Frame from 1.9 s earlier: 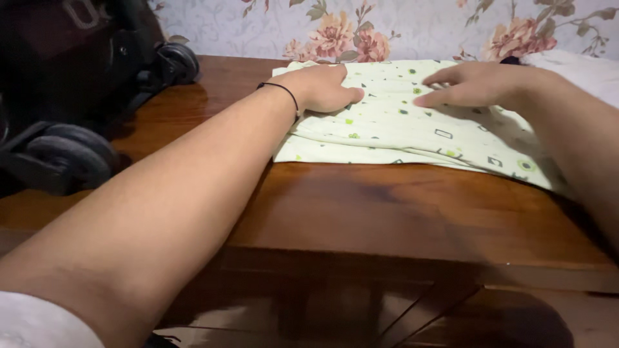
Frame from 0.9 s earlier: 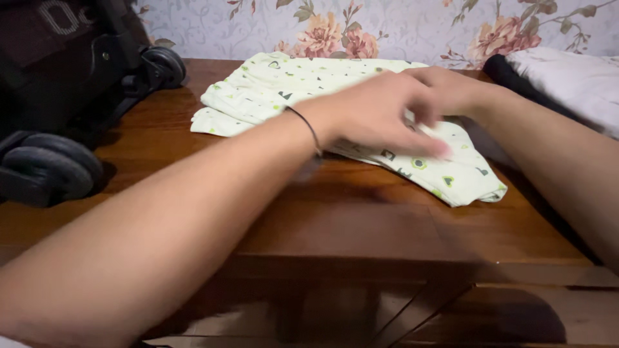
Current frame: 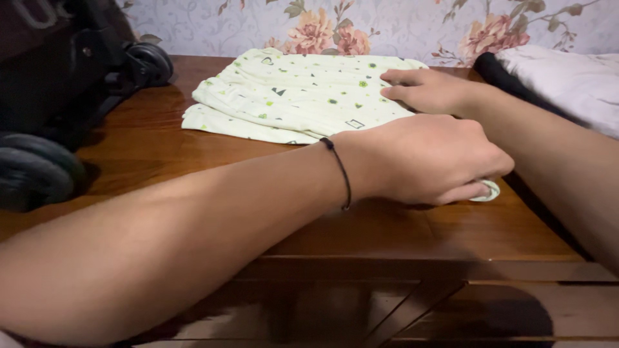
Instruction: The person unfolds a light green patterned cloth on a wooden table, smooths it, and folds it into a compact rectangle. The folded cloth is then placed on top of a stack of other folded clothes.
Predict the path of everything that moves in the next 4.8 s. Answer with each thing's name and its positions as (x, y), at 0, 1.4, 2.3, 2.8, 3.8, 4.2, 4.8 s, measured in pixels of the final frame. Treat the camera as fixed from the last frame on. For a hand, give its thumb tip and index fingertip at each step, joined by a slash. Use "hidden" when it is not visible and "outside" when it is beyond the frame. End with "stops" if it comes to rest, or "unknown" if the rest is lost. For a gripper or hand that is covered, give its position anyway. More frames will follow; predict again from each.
light green patterned cloth: (343, 106) (351, 105) (372, 114) (363, 117) (377, 131) (372, 123) (385, 135)
left hand: (486, 195)/(479, 179) (473, 170)/(470, 148) (334, 93)/(304, 86) (325, 93)/(300, 68) (325, 97)/(316, 71) (336, 96)/(318, 80) (375, 59)/(347, 57)
right hand: (387, 95)/(388, 79) (391, 85)/(407, 66) (386, 95)/(382, 65) (370, 91)/(381, 74) (313, 71)/(310, 76) (364, 99)/(372, 79) (332, 107)/(319, 105)

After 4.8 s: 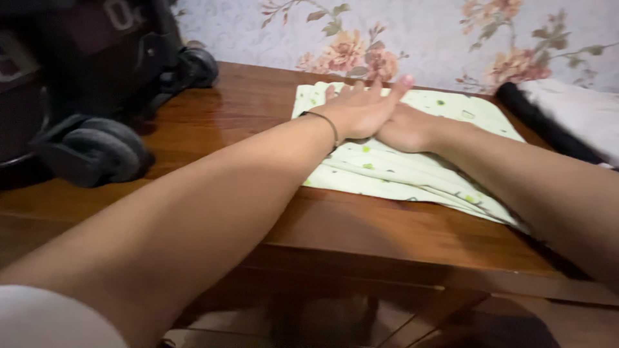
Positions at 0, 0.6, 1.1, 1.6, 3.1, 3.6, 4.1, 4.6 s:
light green patterned cloth: (411, 155) (424, 157) (415, 153) (395, 148) stops
left hand: (408, 86)/(378, 81) (399, 130)/(374, 103) (390, 117)/(361, 95) (374, 116)/(354, 94) (387, 126)/(374, 105) stops
right hand: (363, 126)/(348, 123) (416, 129)/(416, 102) (425, 118)/(437, 95) (411, 112)/(421, 96) (410, 111)/(411, 106) stops

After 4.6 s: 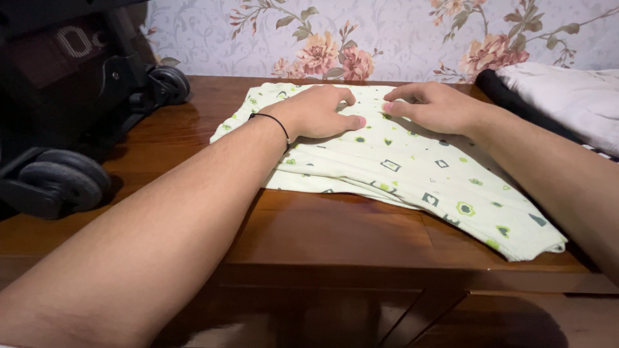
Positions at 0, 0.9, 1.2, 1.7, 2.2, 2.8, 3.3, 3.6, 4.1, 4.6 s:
light green patterned cloth: (375, 145) (377, 144) (377, 146) (364, 142) (356, 137) (351, 137) (343, 132) stops
left hand: (362, 125)/(349, 103) (346, 117)/(320, 95) (348, 123)/(318, 115) (342, 119)/(315, 106) (483, 237)/(459, 202) (477, 228)/(481, 206) (481, 188)/(459, 188) (488, 253)/(454, 201) (495, 217)/(510, 183) (501, 141)/(502, 130)
right hand: (385, 110)/(388, 102) (393, 112)/(398, 95) (393, 114)/(397, 97) (392, 118)/(395, 97) (396, 117)/(392, 103) (394, 115)/(391, 101) (390, 121)/(387, 103) (387, 119)/(388, 102) (393, 120)/(388, 100) (401, 126)/(388, 109)

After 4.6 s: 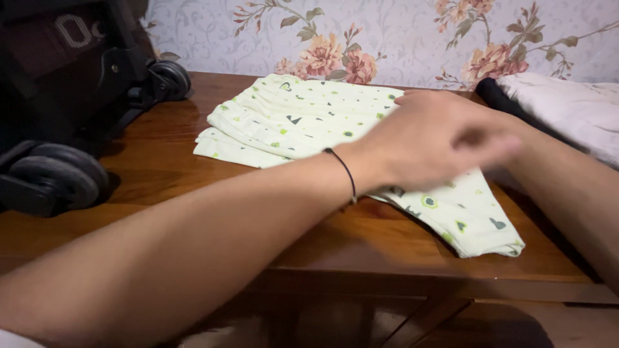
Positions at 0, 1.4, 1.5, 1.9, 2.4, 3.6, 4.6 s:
light green patterned cloth: (353, 132) (368, 139) (369, 139) (371, 136) (378, 136) (409, 128) (372, 123)
left hand: (521, 150)/(517, 139) (346, 126)/(320, 84) (347, 130)/(317, 88) (349, 133)/(311, 94) (349, 127)/(309, 95) (349, 66)/(327, 82) (358, 28)/(356, 50)
right hand: (409, 131)/(396, 112) (427, 111)/(442, 94) (445, 114)/(471, 108) (430, 113)/(444, 119) (444, 115)/(431, 96) (477, 50)/(454, 20) outside/(406, 17)

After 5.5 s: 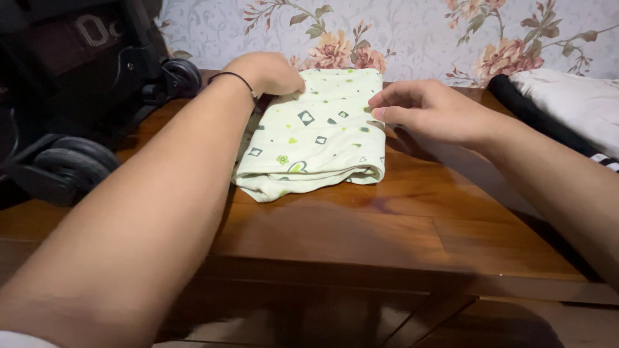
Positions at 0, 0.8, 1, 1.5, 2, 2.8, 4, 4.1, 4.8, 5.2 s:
light green patterned cloth: (314, 130) (312, 133) (331, 136) (415, 99) (409, 141) (406, 146) (407, 152) (406, 152) (403, 144) (411, 152)
left hand: (296, 89)/(283, 96) (299, 104)/(276, 103) (323, 93)/(308, 97) outside/(399, 23) (378, 135)/(365, 105) (412, 79)/(400, 80) (426, 143)/(414, 140) (425, 125)/(415, 128) (340, 103)/(338, 91) (443, 156)/(428, 152)
right hand: (379, 115)/(374, 110) (381, 107)/(375, 99) (381, 99)/(376, 101) (455, 29)/(412, 40) (429, 112)/(423, 121) (441, 93)/(428, 109) (438, 108)/(429, 116) (437, 106)/(429, 114) (425, 113)/(431, 105) (403, 105)/(390, 112)

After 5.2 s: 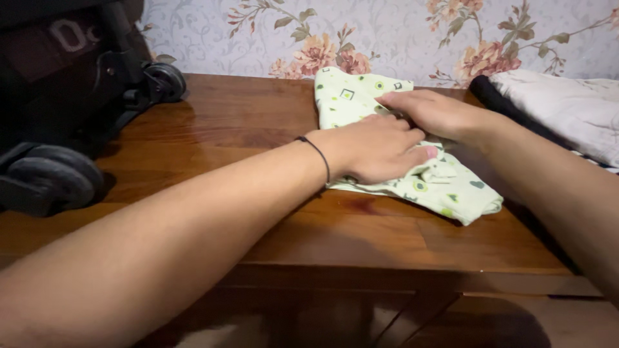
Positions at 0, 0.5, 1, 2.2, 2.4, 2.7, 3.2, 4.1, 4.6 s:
light green patterned cloth: (397, 145) (397, 145) (412, 140) (413, 143) (412, 139) (411, 141) stops
left hand: (429, 149)/(413, 145) (441, 178)/(410, 148) (391, 153)/(400, 133) (452, 121)/(418, 136) (407, 119)/(380, 104) (405, 134)/(380, 107) (405, 138)/(387, 108) (407, 139)/(403, 117) (405, 141)/(400, 115)
right hand: (388, 98)/(375, 105) (412, 111)/(407, 95) (425, 116)/(442, 103) (424, 89)/(429, 80) (421, 72)/(408, 68) (396, 105)/(391, 100) (395, 113)/(393, 101) (404, 114)/(397, 100) (405, 111)/(395, 102)

